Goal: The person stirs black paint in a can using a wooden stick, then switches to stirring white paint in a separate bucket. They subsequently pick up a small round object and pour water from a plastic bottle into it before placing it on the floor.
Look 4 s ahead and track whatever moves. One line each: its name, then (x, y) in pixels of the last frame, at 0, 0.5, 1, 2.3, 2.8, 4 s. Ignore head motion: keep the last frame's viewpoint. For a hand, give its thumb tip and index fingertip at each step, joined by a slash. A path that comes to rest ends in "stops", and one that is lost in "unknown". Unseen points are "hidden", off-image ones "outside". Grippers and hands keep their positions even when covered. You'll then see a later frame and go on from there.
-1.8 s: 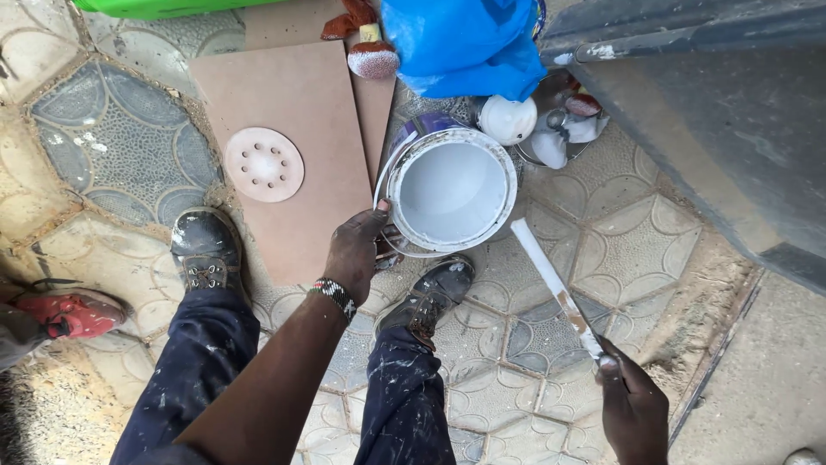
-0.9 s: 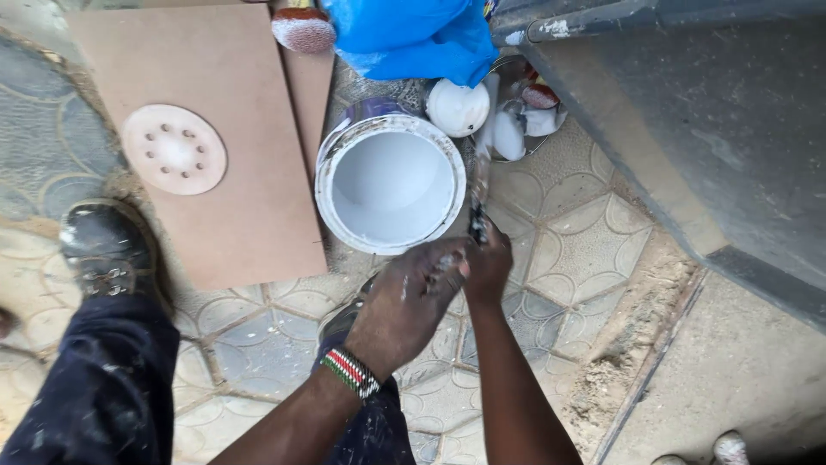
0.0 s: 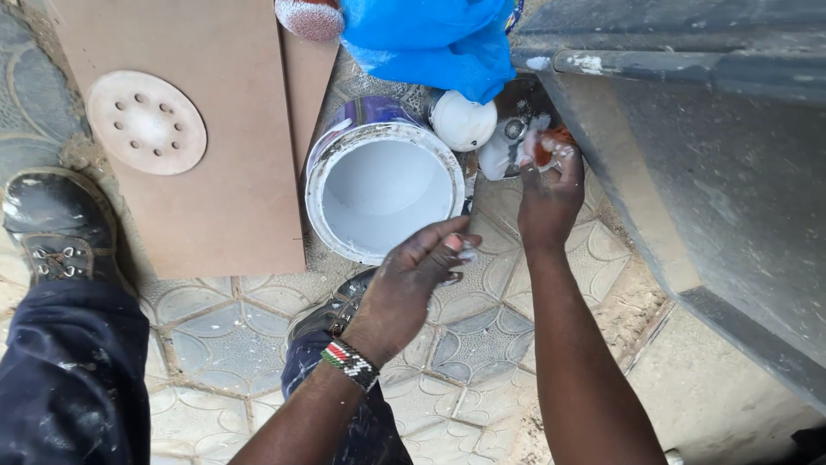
round orange cloth dauber: (551, 146) (547, 169) (505, 235) (219, 322) (226, 320) (141, 368)
left hand: (458, 237)/(467, 218) (437, 233)/(454, 221) (384, 250)/(400, 231) (257, 335)/(260, 315) (248, 324)/(254, 323) (159, 246)/(219, 253)
right hand: (527, 161)/(545, 142) (549, 184)/(563, 152) (526, 242)/(524, 215) (306, 321)/(290, 296) (335, 319)/(312, 303) (202, 342)/(185, 333)

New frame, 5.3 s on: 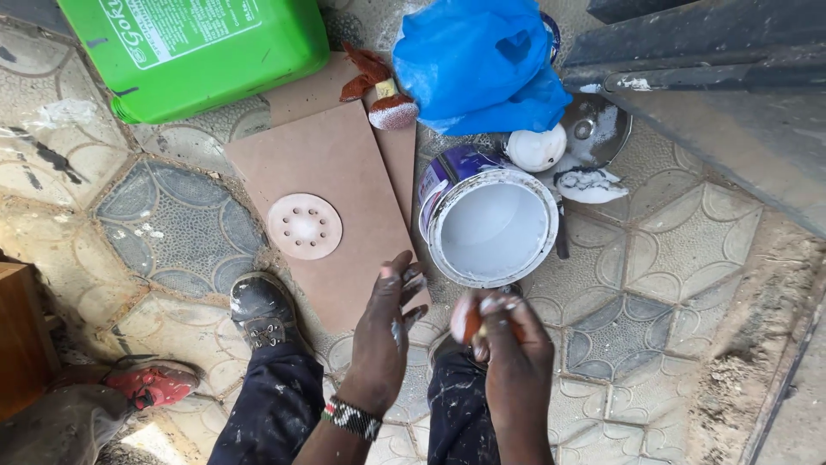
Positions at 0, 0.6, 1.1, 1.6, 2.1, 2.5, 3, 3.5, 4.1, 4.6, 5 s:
purple bucket of white paint: (488, 220) (487, 217) (505, 295) outside outside outside outside outside outside stops
round orange cloth dauber: (472, 320) (509, 279) (564, 408) outside outside outside outside outside outside outside outside
left hand: (382, 270)/(411, 250) (414, 229)/(428, 214) (440, 345)/(449, 345) outside outside outside outside outside outside outside outside
right hand: (490, 306)/(479, 310) (514, 287)/(520, 261) (576, 419)/(573, 390) outside outside outside outside outside outside outside outside

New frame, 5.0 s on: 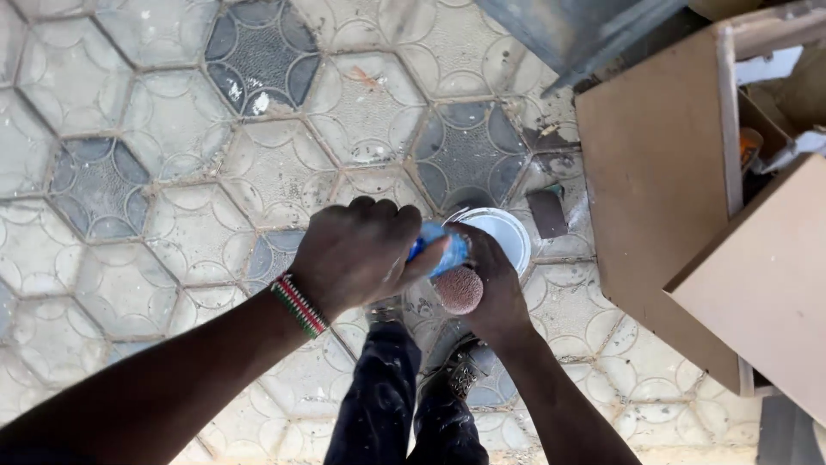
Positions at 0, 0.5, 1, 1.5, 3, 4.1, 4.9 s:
round orange cloth dauber: (457, 289) (392, 249) (390, 207) (428, 202) (489, 156) (438, 141) (459, 139)
blue plastic water bottle: (441, 248) (387, 205) (391, 160) (429, 159) (435, 170) (410, 188) (388, 179)
blue bottle cap: (413, 245) (363, 195) (337, 153) (388, 178) (425, 88) stops
clear plastic film scrap: hidden hidden (339, 123) (398, 141) (291, 386) stops
left hand: (448, 239)/(399, 237) (379, 190)/(351, 195) (360, 146)/(341, 122) (400, 169)/(393, 177) (434, 187)/(427, 153) (400, 220)/(399, 177) (401, 195)/(407, 154)
right hand: (433, 275)/(450, 230) (375, 231)/(378, 185) (390, 175)/(394, 146) (428, 176)/(431, 151) (484, 171)/(479, 119) (452, 137)/(440, 128) (469, 140)/(462, 131)

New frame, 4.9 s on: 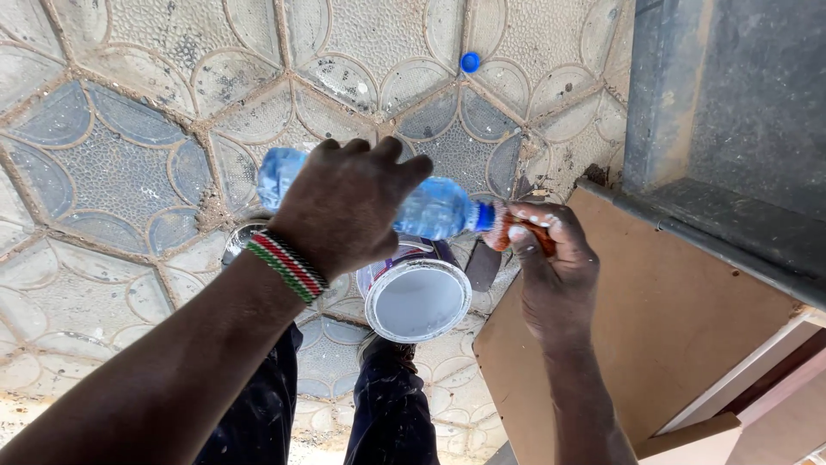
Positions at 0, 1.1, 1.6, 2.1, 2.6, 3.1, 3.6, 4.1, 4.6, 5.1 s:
round orange cloth dauber: (508, 227) (455, 158) (458, 156) stops
blue plastic water bottle: (374, 196) (397, 163) (341, 165) (325, 159) stops
blue bottle cap: (470, 61) (470, 61) (421, 102) (371, 146) (25, 376) (64, 298) (231, 305) (423, 254) (426, 176) (338, 191)
clear plastic film scrap: (41, 302) (41, 302) (41, 302) (41, 302) (41, 302) (87, 296) (192, 317) (363, 267) (350, 181) (345, 191)
left hand: (379, 227)/(419, 175) (409, 191)/(398, 137) (366, 177)/(340, 131) (348, 201)/(306, 135) (51, 328)/outside (78, 297)/(87, 282) (163, 301)/(163, 268) (339, 269)/(324, 264) (324, 166)/(320, 173) (327, 170)/(325, 172)
right hand: (512, 226)/(512, 207) (466, 125)/(483, 107) (420, 113)/(424, 100) (378, 162)/(386, 132) (68, 366)/(50, 353) (83, 287)/(64, 286) (212, 298)/(216, 253) (395, 246)/(394, 243) (410, 175)/(421, 159) (336, 208)/(349, 175)

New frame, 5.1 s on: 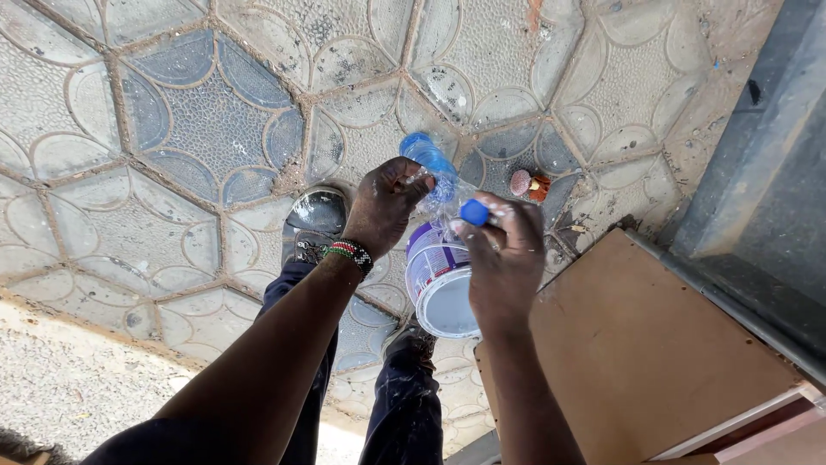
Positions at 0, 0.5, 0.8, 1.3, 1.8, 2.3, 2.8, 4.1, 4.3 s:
blue plastic water bottle: (427, 163) (427, 163) (429, 159) (439, 161) (439, 159) (439, 156) (438, 155) (641, 124) (641, 124)
blue bottle cap: (475, 212) (442, 196) (449, 190) (468, 196) (469, 193) (465, 191) (466, 186) (705, 132) (705, 132)
clear plastic film scrap: (443, 200) (434, 193) (434, 187) (457, 211) (452, 205) (452, 193) hidden (682, 152) (682, 152)
left hand: (431, 177)/(422, 177) (433, 183)/(428, 182) (418, 187)/(436, 165) (449, 204)/(478, 172) (449, 204)/(474, 172) (446, 197)/(475, 172) (446, 192)/(473, 164) (480, 213)/(472, 197) (441, 272)/(446, 268)
right hand: (455, 220)/(475, 196) (449, 205)/(447, 182) (454, 204)/(459, 181) (474, 204)/(479, 212) (460, 191)/(482, 212) (448, 196)/(473, 218) (456, 179)/(461, 212) (535, 215)/(525, 187) (523, 213)/(533, 200)

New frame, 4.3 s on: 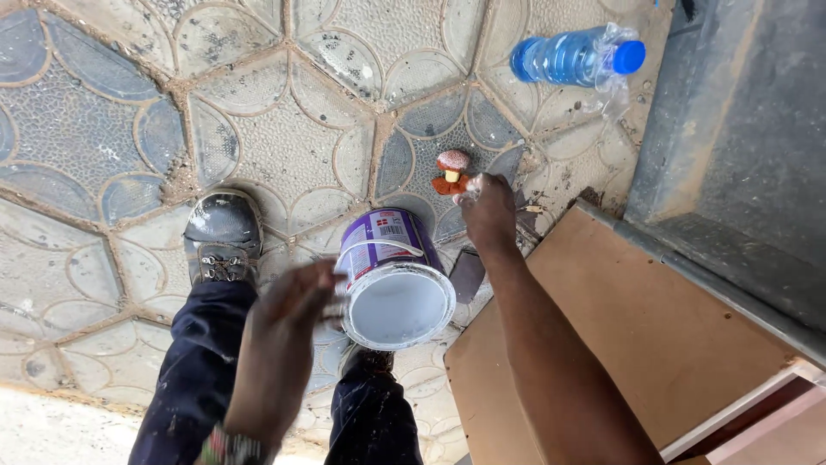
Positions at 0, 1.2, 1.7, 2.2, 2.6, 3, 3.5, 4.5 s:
round orange cloth dauber: (450, 171) (421, 355) (406, 352) (401, 341) (410, 351) (375, 434) outside outside
left hand: (327, 277)/(345, 272) (414, 395)/(412, 359) (407, 395)/(408, 349) (397, 384)/(407, 353) (398, 400)/(412, 384) outside outside unknown
right hand: (463, 202)/(473, 186) (444, 356)/(424, 358) (429, 354)/(413, 378) (424, 367)/(428, 337) (415, 398)/(416, 365) outside outside unknown

